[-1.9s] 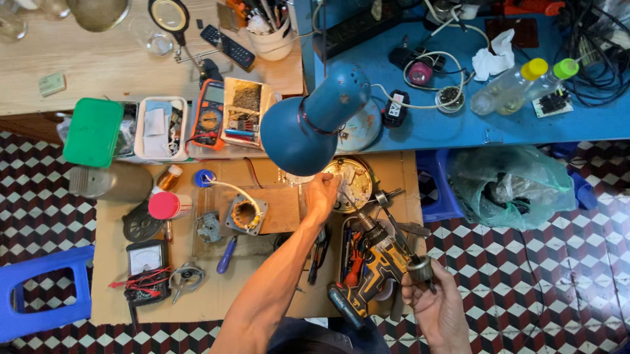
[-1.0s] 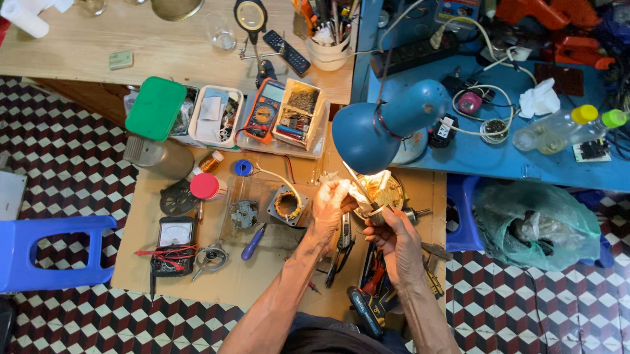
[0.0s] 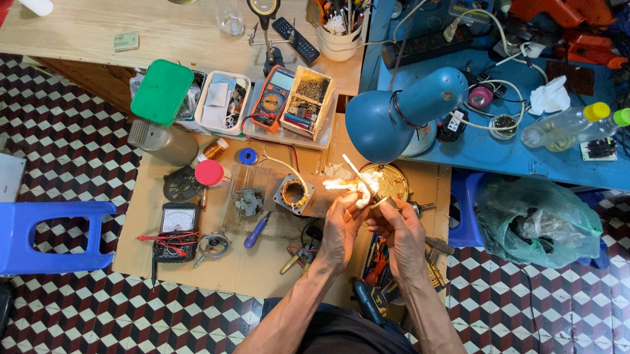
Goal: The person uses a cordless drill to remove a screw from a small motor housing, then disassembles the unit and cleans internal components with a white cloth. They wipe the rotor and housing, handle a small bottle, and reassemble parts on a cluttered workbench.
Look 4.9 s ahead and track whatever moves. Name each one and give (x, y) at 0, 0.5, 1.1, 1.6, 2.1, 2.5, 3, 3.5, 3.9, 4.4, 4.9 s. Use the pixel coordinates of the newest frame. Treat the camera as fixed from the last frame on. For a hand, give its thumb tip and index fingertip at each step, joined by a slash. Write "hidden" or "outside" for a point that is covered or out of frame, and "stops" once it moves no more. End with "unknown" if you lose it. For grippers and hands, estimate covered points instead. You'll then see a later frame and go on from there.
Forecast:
metal motor rotor with shaft: (382, 206) (390, 216) (397, 218) (401, 222) (406, 233) (408, 230) (413, 234) (405, 225) (398, 227) (395, 224) (394, 222)
stained white cloth: (354, 186) (380, 192) (386, 197) (395, 201) (404, 212) (403, 207) (388, 204) (382, 204) (392, 203) (385, 200) (377, 196)
left hand: (348, 198)/(358, 192) (372, 205)/(381, 199) (377, 210)/(385, 206) (383, 211)/(390, 204) (389, 221)/(395, 214) (387, 214)/(393, 219) (373, 200)/(386, 205) (370, 203)/(383, 205) (379, 208)/(385, 203) (382, 217)/(383, 200) (364, 201)/(377, 201)
right hand: (388, 207)/(385, 199) (405, 211)/(388, 214) (392, 233)/(406, 207) (395, 232)/(410, 214) (418, 219)/(400, 225) (394, 244)/(415, 222) (399, 242)/(415, 226) (404, 234)/(409, 223) (408, 222)/(400, 223) (402, 222)/(401, 220) (408, 214)/(400, 221)

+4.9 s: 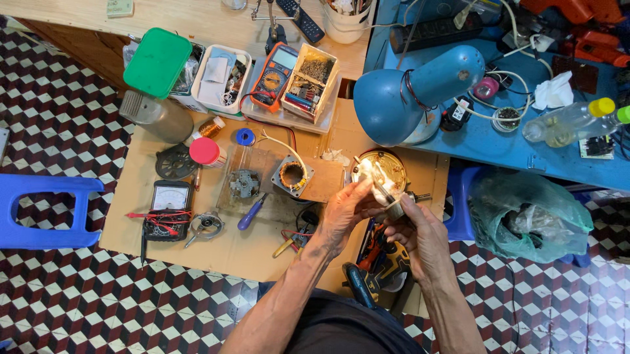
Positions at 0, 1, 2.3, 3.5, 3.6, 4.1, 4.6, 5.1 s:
metal motor rotor with shaft: (393, 208) (391, 208) (394, 220) (359, 233) (354, 237) (350, 253) (364, 267) (362, 278)
stained white cloth: (377, 182) (375, 182) (375, 213) (358, 211) (357, 215) (361, 228) (380, 240) (382, 252)
left hand: (364, 186)/(377, 187) (362, 203)/(364, 180) (373, 218)/(379, 206) (340, 209)/(355, 211) (332, 206)/(350, 216) (342, 224)/(354, 225) (357, 242)/(372, 242) (356, 252)/(372, 250)
right hand: (408, 200)/(398, 208) (381, 219)/(396, 201) (410, 213)/(391, 219) (346, 234)/(367, 232) (341, 238)/(363, 236) (335, 252)/(363, 250) (357, 273)/(376, 263) (371, 288)/(369, 275)

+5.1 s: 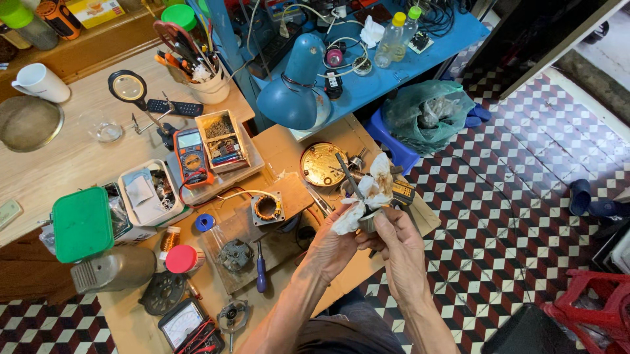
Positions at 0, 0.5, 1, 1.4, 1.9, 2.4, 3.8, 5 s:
metal motor rotor with shaft: (371, 219) (386, 223) (386, 224) (392, 235) (411, 228) (398, 211) (333, 202) (323, 190)
stained white cloth: (367, 193) (382, 194) (385, 209) (383, 225) (358, 204) (390, 181) (355, 175) (330, 165)
left hand: (352, 208)/(361, 198) (354, 196)/(373, 214) (375, 215)/(379, 221) (378, 224)/(381, 233) (350, 212)/(355, 203) (381, 206)/(385, 191) (318, 200)/(334, 188) (324, 185)/(324, 180)
right hand: (382, 218)/(373, 215) (401, 221)/(383, 217) (387, 230)/(389, 220) (408, 237)/(395, 227) (435, 226)/(412, 218) (413, 201)/(394, 195) (357, 182)/(355, 178) (336, 169)/(329, 164)

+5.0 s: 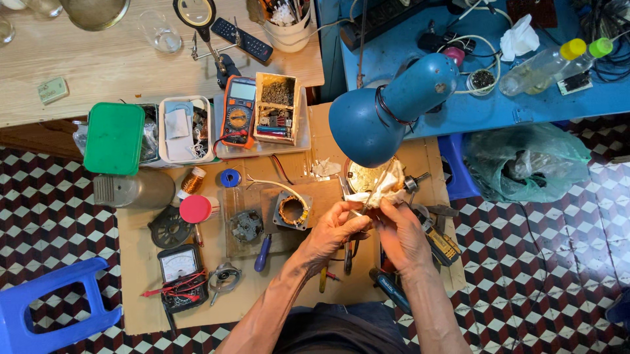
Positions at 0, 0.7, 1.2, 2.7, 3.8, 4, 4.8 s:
metal motor rotor with shaft: (360, 218) (372, 222) (377, 222) (380, 225) (370, 240) (362, 239) (368, 203)
stained white cloth: (381, 192) (395, 201) (400, 204) (411, 210) (394, 198) (401, 192) (359, 249)
left hand: (364, 218)/(366, 205) (368, 220)/(371, 216) (378, 226)/(372, 217) (390, 245)/(377, 220) (377, 246)/(368, 222) (368, 237)/(365, 221) (354, 202)/(354, 197)
right hand: (385, 202)/(381, 187) (394, 216)/(384, 208) (398, 218)/(389, 206) (406, 226)/(396, 216) (398, 203)/(385, 197) (392, 200)/(385, 203) (360, 218)/(376, 194)

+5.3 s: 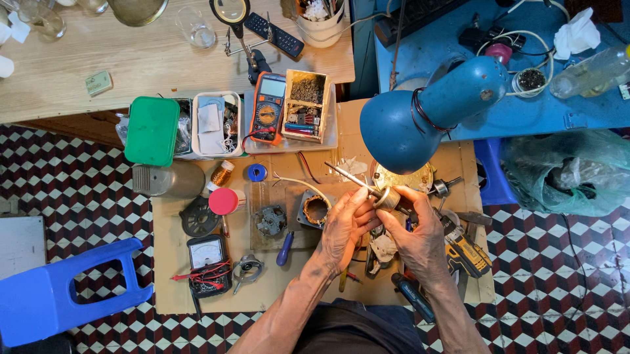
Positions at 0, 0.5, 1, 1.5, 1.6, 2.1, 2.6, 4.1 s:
metal motor rotor with shaft: (388, 198) (388, 196) (377, 234) (334, 261) (330, 258) (340, 251) (327, 270) (376, 236)
stained white cloth: (383, 247) (383, 247) (383, 247) (383, 247) (383, 247) (383, 247) (383, 247) (404, 240)
left hand: (363, 193)/(372, 192) (371, 199)/(374, 190) (358, 236)/(361, 219) (311, 262)/(322, 254) (308, 260)/(321, 252) (320, 257)/(328, 251) (334, 299)/(323, 256) (390, 244)/(376, 220)
right hand: (380, 215)/(396, 190) (383, 215)/(392, 189) (381, 250)/(385, 220) (343, 281)/(349, 244) (340, 281)/(346, 244) (344, 267)/(347, 242) (332, 275)/(330, 262) (418, 231)/(417, 226)

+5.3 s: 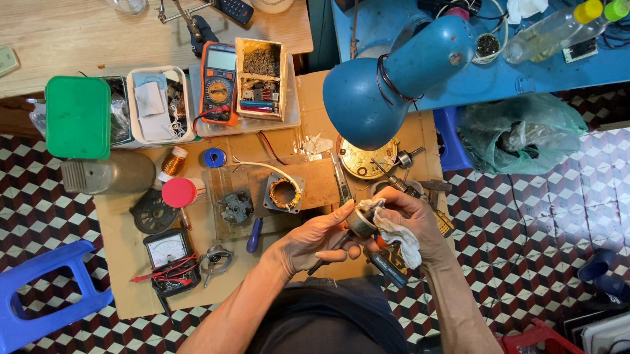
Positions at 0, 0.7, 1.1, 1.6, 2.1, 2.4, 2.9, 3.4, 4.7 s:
metal motor rotor with shaft: (361, 221) (343, 240) (328, 265) (331, 269) (329, 295) (328, 289) (336, 276) (317, 232) (348, 222)
stained white cloth: (396, 234) (379, 251) (362, 278) (368, 280) (337, 270) (357, 293) (374, 287) (365, 226) hidden
left hand: (346, 199)/(374, 226) (350, 258)/(339, 224) (319, 257)/(333, 265) (331, 267)/(341, 261) (324, 279)/(318, 304) (330, 303)/(333, 283) (347, 296)/(339, 260) (322, 244)/(322, 224) (359, 239)/(346, 209)
right hand: (382, 210)/(371, 204) (366, 240)/(364, 231) (349, 257)/(347, 254) (353, 262)/(352, 260) (362, 306)/(348, 292) (364, 286)/(357, 275) (368, 262)/(368, 258) (369, 208)/(365, 204) (369, 222)/(363, 205)

